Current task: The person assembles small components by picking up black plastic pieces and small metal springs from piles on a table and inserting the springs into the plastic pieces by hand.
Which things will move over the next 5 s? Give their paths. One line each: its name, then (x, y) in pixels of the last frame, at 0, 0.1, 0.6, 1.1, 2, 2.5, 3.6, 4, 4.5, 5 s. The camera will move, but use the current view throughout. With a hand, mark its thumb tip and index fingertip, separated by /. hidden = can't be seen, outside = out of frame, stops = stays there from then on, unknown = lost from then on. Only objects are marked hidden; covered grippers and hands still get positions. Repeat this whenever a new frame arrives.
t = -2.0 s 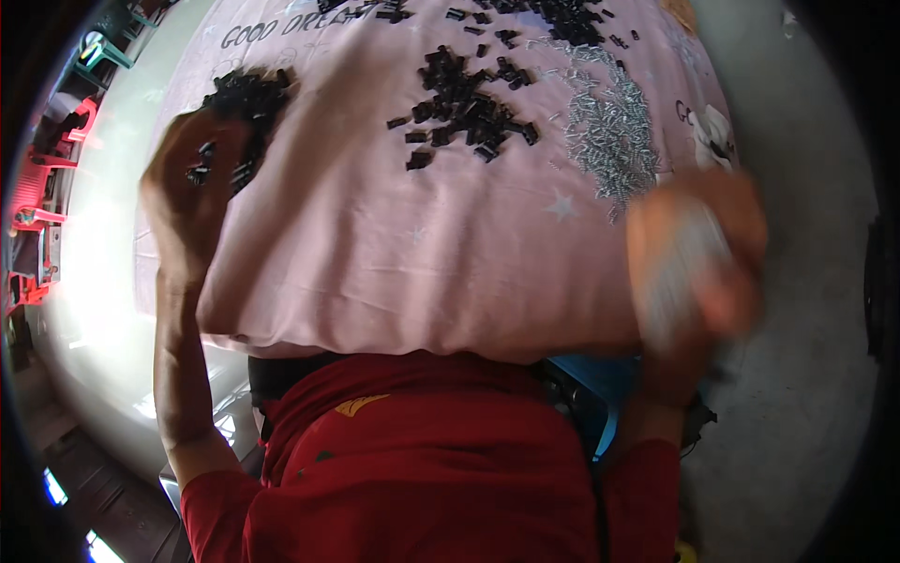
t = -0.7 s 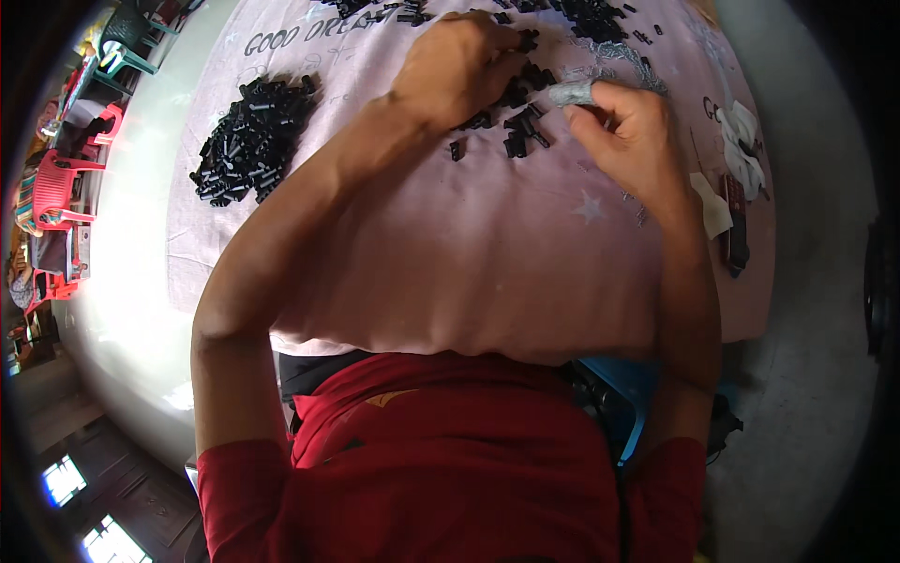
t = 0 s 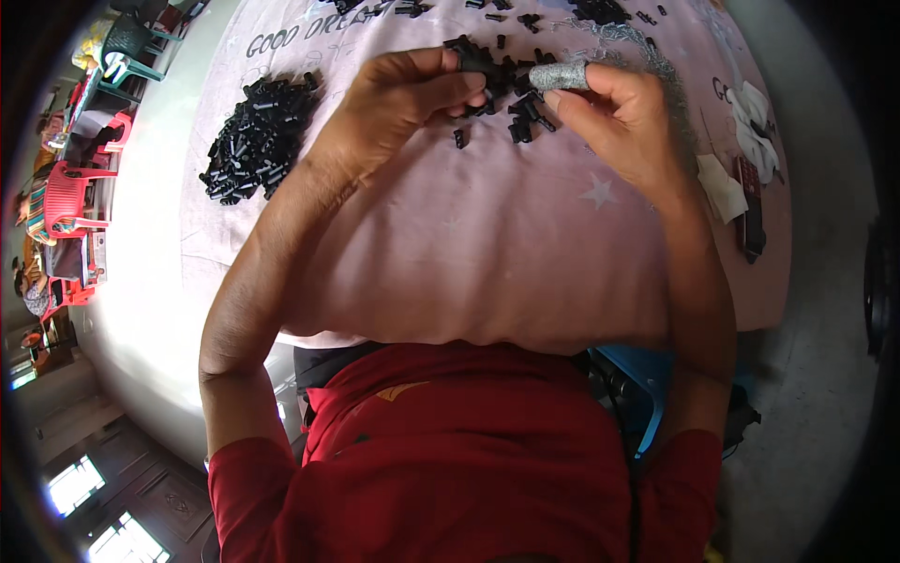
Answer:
black plastic piece: hidden (485, 96) (483, 112) (479, 127) (493, 139) (496, 128) (454, 99) (479, 106) (488, 110) (491, 111)
left hand: (475, 76)/(483, 83) (472, 84)/(484, 94) (472, 106)/(486, 104) (468, 122)/(482, 126) (480, 132)/(496, 132) (473, 123)/(493, 118) (432, 95)/(451, 94) (454, 104)/(480, 101) (457, 105)/(484, 101) (464, 111)/(483, 107)
right hand: (553, 99)/(560, 98) (544, 104)/(546, 104) (534, 105)/(529, 104) (523, 123)/(517, 111) (515, 135)/(518, 121) (519, 123)/(510, 97) (525, 124)/(528, 127) (526, 98)/(510, 74) (517, 107)/(506, 84) (532, 102)/(520, 67)

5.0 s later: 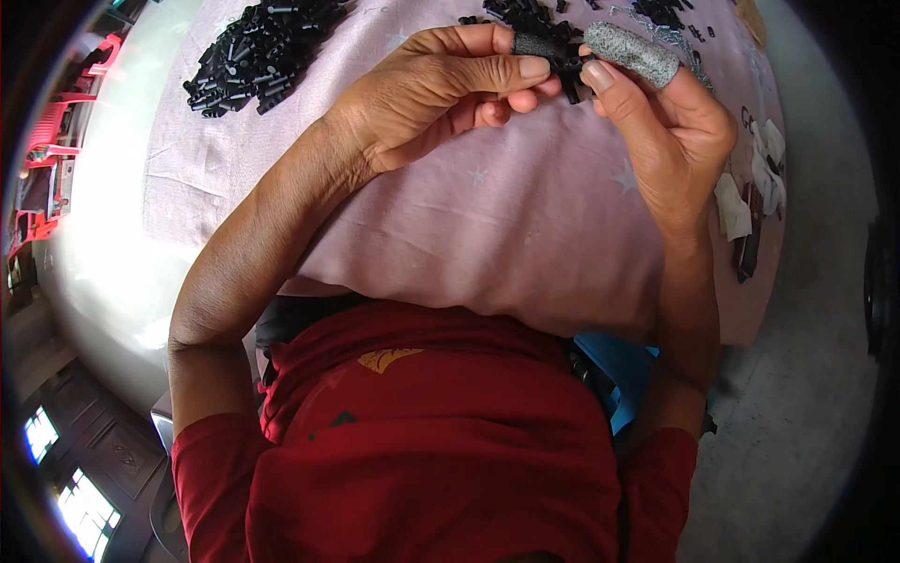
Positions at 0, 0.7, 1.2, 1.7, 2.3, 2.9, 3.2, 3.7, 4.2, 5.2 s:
black plastic piece: (555, 68) (558, 77) (556, 77) (550, 86) (555, 81) (551, 69) (561, 73) (563, 82) (566, 94) (561, 100)
black plastic piece: (582, 62) (579, 69) (570, 73) (559, 86) (571, 77) (568, 72) (576, 78) (579, 72) hidden hidden
left hand: (529, 59)/(545, 61) (529, 68)/(548, 69) (530, 69)/(548, 71) (520, 78)/(530, 81) (522, 70)/(545, 68) (528, 57)/(549, 57) (535, 59)/(554, 59) (525, 57)/(544, 66) (540, 67)/(563, 81) (528, 72)/(557, 93)
right hand: (601, 72)/(600, 35) (599, 85)/(594, 47) (591, 84)/(585, 51) (587, 91)/(575, 61) (590, 88)/(582, 53) (572, 96)/(588, 52) (537, 99)/(565, 43) (550, 98)/(569, 53) (535, 100)/(559, 46) (548, 97)/(559, 70)

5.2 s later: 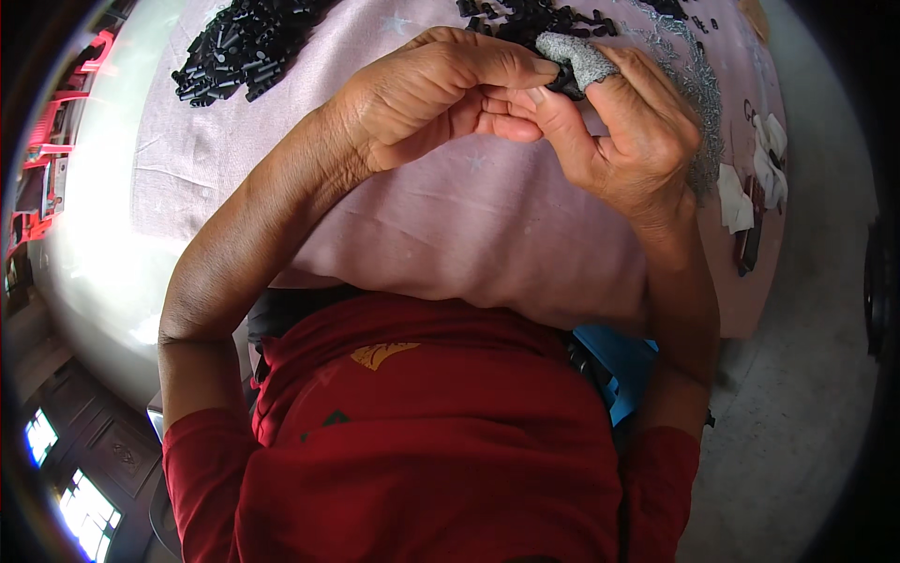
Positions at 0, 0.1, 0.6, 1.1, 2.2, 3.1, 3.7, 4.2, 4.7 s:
black plastic piece: (564, 83) (563, 83) (577, 69) hidden hidden hidden hidden hidden hidden
left hand: (530, 54)/(560, 76) (533, 54)/(561, 76) (513, 14)/(559, 51) (562, 69)/(575, 84) (407, 16)/outside (561, 94)/(564, 73) (532, 53)/(537, 39) (554, 52)/(545, 36) (504, 39)/(517, 52)
right hand: (550, 80)/(563, 52) (551, 81)/(562, 54) (563, 61)/(591, 23) (554, 79)/(565, 52) (557, 61)/(566, 68) (640, 53)/(646, 58) (613, 73)/(629, 82) (609, 68)/(625, 79) (650, 88)/(691, 112)

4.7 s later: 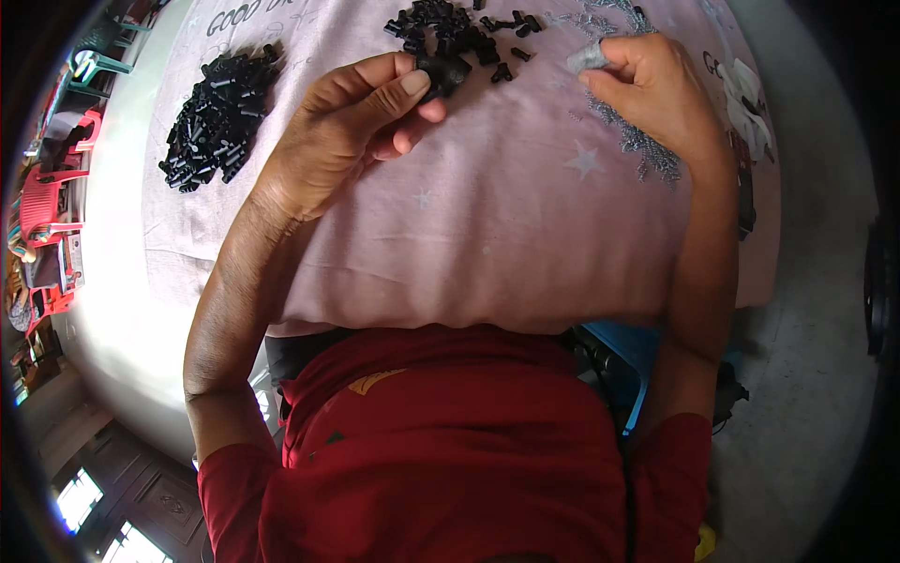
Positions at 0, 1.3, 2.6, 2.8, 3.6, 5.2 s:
black plastic piece: (433, 90) (462, 93) (470, 92) (441, 69) (448, 75) (477, 96)
small metal spring: hidden (499, 78) (475, 85) hidden hidden hidden
left hand: (415, 79)/(434, 85) (441, 93)/(462, 81) (442, 96)/(465, 85) (410, 68)/(439, 57) (419, 76)/(442, 71) (448, 102)/(467, 90)
right hand: (587, 74)/(634, 84) (513, 77)/(504, 75) (510, 77)/(485, 49) (538, 57)/(522, 32) (516, 79)/(523, 70) (509, 93)/(502, 74)

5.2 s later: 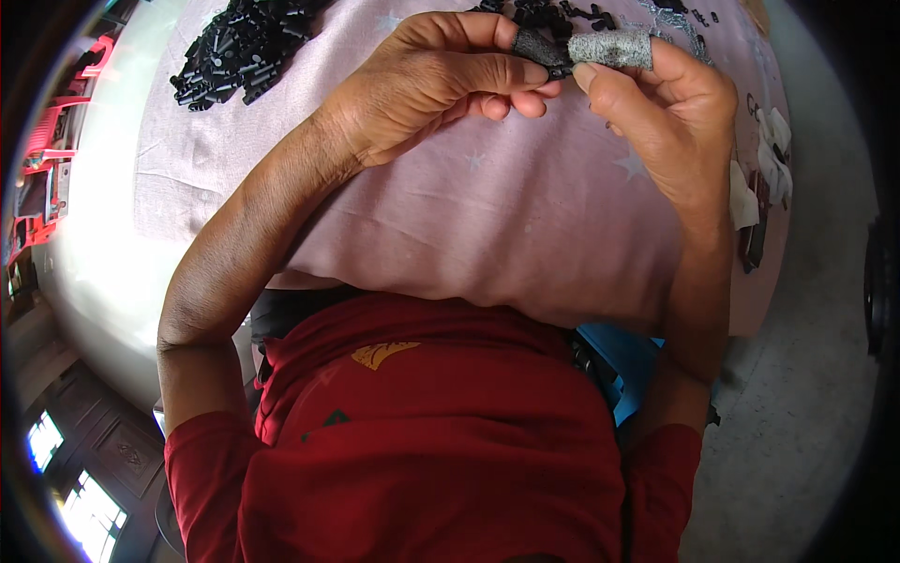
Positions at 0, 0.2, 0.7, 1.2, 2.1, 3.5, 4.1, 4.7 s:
black plastic piece: (557, 72) (557, 71) (543, 62) (553, 57) (547, 71) (549, 48) (550, 59) (557, 63)
left hand: (528, 68)/(545, 63) (528, 67)/(544, 63) (512, 53)/(532, 52) (526, 48)/(558, 41) (518, 61)/(540, 60) (520, 34)/(550, 34) (522, 35)/(550, 44) (522, 36)/(555, 54)
right hand: (590, 78)/(587, 59) (587, 76)/(582, 52) (572, 60)/(566, 40) (594, 53)/(583, 35) (580, 68)/(576, 41) (546, 76)/(567, 23) (556, 78)/(576, 30) (541, 83)/(568, 27)

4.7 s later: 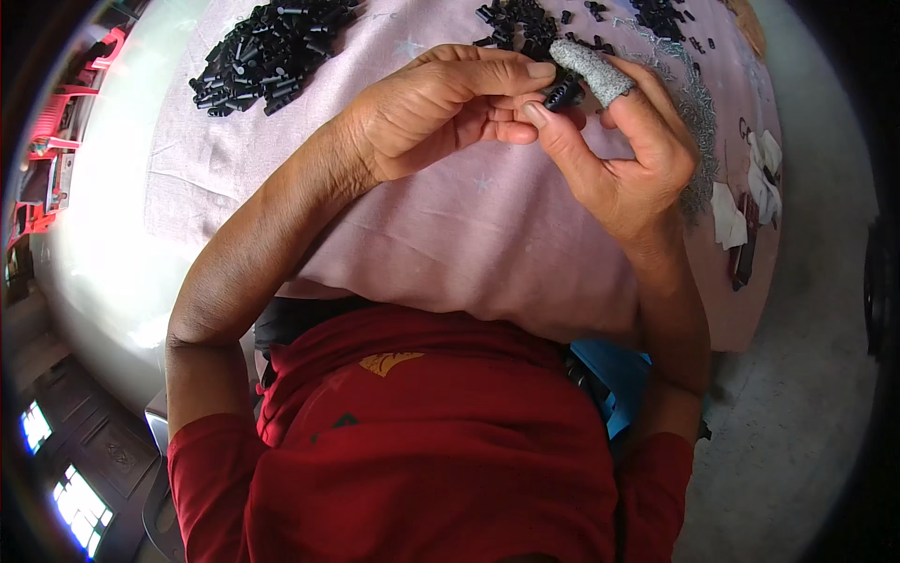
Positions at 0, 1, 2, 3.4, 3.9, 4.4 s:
right hand: (544, 114)/(571, 63) (544, 99)/(560, 69) (549, 94)/(572, 74) (580, 95)/(578, 67) (589, 100)/(591, 73) (578, 102)/(586, 72)

